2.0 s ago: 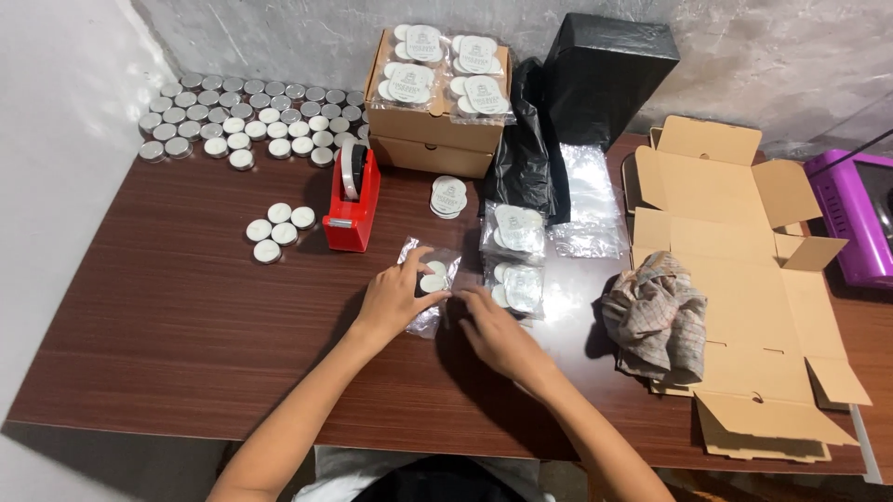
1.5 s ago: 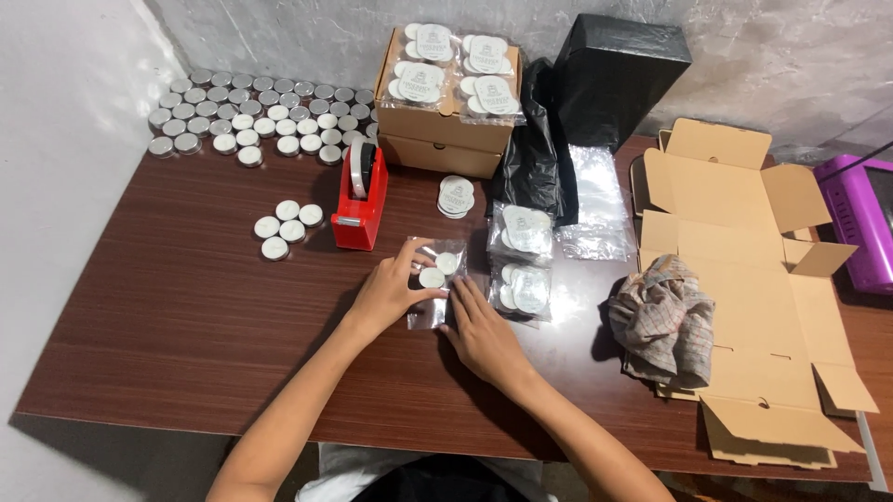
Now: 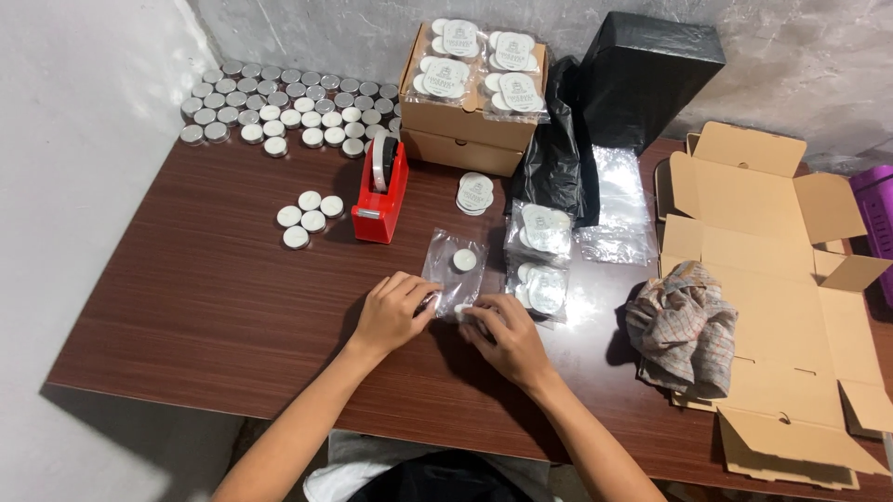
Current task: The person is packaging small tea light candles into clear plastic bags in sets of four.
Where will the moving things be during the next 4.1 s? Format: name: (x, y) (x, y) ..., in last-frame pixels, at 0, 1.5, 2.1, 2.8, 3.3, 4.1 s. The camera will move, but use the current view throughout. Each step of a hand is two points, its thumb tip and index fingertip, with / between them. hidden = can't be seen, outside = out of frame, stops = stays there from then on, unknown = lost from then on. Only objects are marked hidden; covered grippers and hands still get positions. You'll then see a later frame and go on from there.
left hand: (438, 297)/(436, 290) (433, 308)/(435, 299) (430, 322)/(428, 304) (432, 314)/(425, 287) (333, 228)/(338, 197) (336, 226)/(338, 196)
right hand: (467, 323)/(467, 311) (446, 325)/(449, 296) (445, 338)/(443, 318) (442, 341)/(445, 315) (438, 342)/(441, 302) (673, 342)/(687, 325)

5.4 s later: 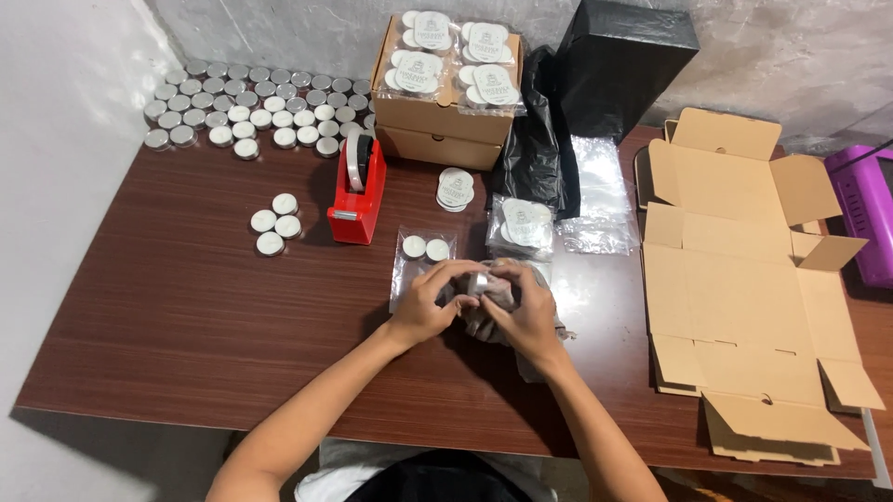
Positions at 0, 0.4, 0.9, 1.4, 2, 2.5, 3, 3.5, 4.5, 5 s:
right hand: (481, 298)/(493, 271) (496, 292)/(504, 262) (507, 302)/(494, 282) (499, 296)/(482, 266) (493, 287)/(484, 278) (485, 291)/(476, 292) (491, 280)/(479, 269) (488, 286)/(477, 273) (485, 287)/(485, 283) (483, 280)/(479, 265)

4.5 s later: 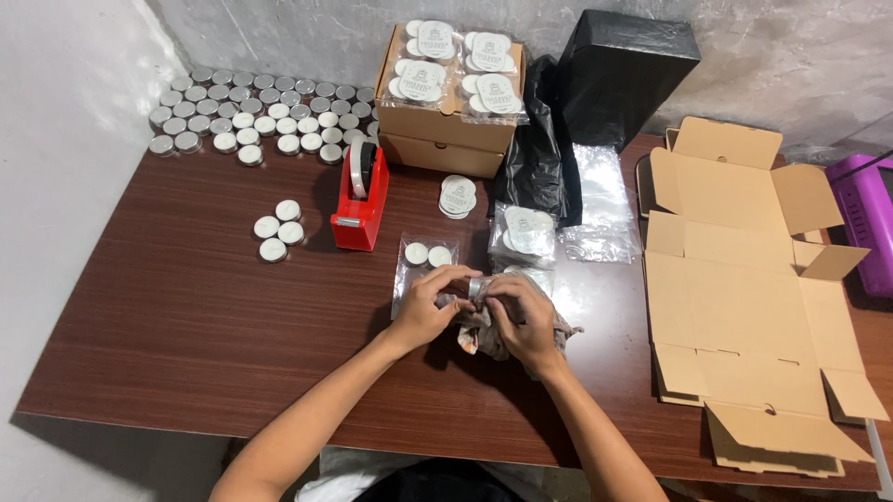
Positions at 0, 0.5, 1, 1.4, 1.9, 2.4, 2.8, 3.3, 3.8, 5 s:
right hand: (486, 293)/(486, 289) (484, 286)/(480, 272) (477, 300)/(466, 298) (485, 291)/(469, 284) (486, 295)/(469, 287) (485, 293)/(473, 281) (475, 301)/(472, 288) (497, 281)/(485, 274) (475, 306)/(476, 289) (483, 292)/(471, 289)

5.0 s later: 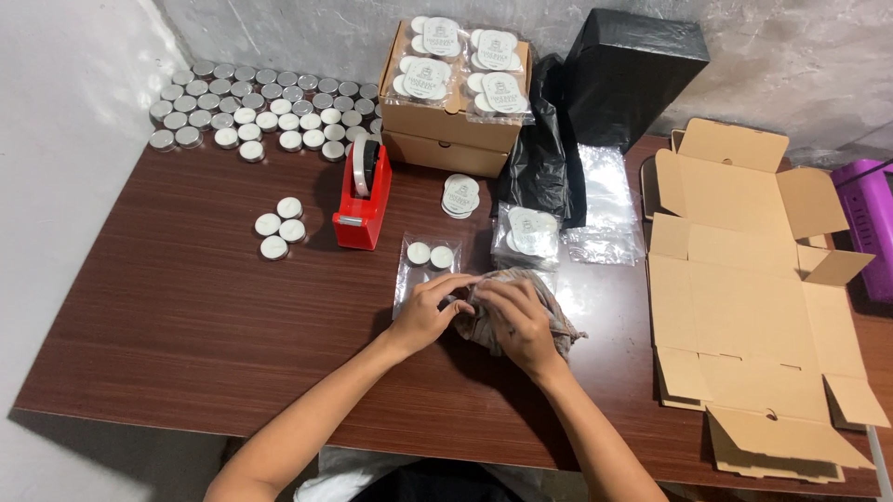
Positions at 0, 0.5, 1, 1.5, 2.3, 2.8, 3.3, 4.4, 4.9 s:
right hand: (486, 294)/(474, 290) (478, 307)/(471, 304) (490, 295)/(492, 291) (494, 292)/(486, 292) (496, 292)/(498, 287) (492, 299)/(485, 296) (483, 301)/(473, 295) (483, 295)/(469, 289) (494, 292)/(478, 275)

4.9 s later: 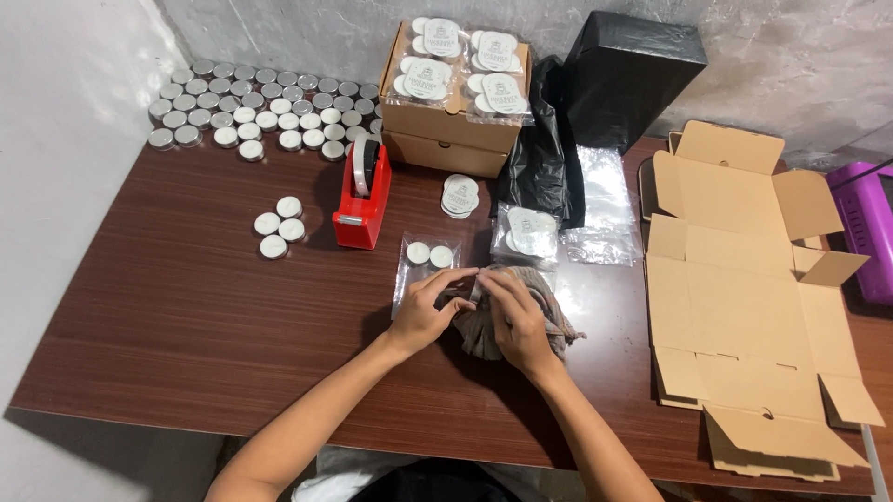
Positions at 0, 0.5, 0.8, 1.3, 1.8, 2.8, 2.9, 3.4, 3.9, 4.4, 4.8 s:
checked cloth rag: (511, 314) (516, 314) (514, 315) (509, 319) (512, 324) (682, 325) stops
white tea light candle: (474, 289) (476, 287) (474, 289) (475, 291) (476, 290) (431, 290) (432, 290) (439, 294) stops
sealed labelled pack of tea lights: hidden hidden hidden hidden hidden (572, 325) (568, 327) (535, 302) (523, 297) (535, 319) (533, 302)
left hand: (468, 293)/(478, 270) (471, 293)/(479, 268) (475, 294)/(479, 274) (479, 303)/(479, 278) (478, 300)/(480, 275) (435, 305)/(441, 275) (435, 305)/(442, 275) (441, 307)/(449, 277) stops
right hand: (494, 291)/(478, 274) (477, 312)/(487, 270) (488, 303)/(491, 267) (495, 289)/(493, 285) (492, 299)/(477, 289) (560, 360)/(585, 304) (564, 361)/(579, 306) (531, 341)/(531, 297) (523, 343)/(534, 287) (529, 369)/(536, 296) (530, 340)/(551, 284)

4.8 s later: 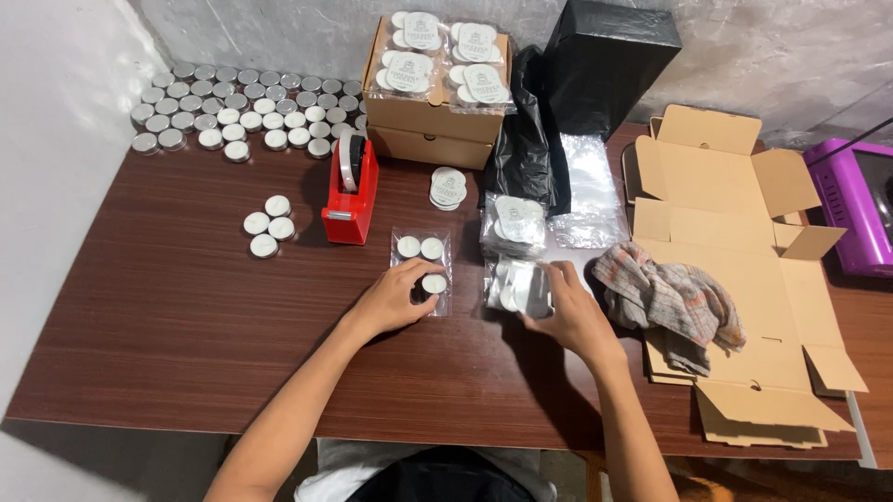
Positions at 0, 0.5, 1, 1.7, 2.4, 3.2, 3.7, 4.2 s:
white tea light candle: (434, 283) (437, 284) (396, 292) hidden hidden (429, 256) stops
left hand: (435, 297)/(441, 271) (439, 303)/(439, 260) (406, 328)/(406, 288) (404, 288)/(400, 287) (404, 286)/(399, 286) (409, 292)/(403, 290) (380, 292)/(377, 284) (293, 246)/(297, 226)
right hand: (522, 324)/(540, 269) (503, 306)/(508, 276) (452, 316)/(445, 303) (433, 316)/(428, 303) (438, 296)/(437, 293) (420, 302)/(425, 279) (412, 321)/(416, 275) (408, 318)/(420, 270)

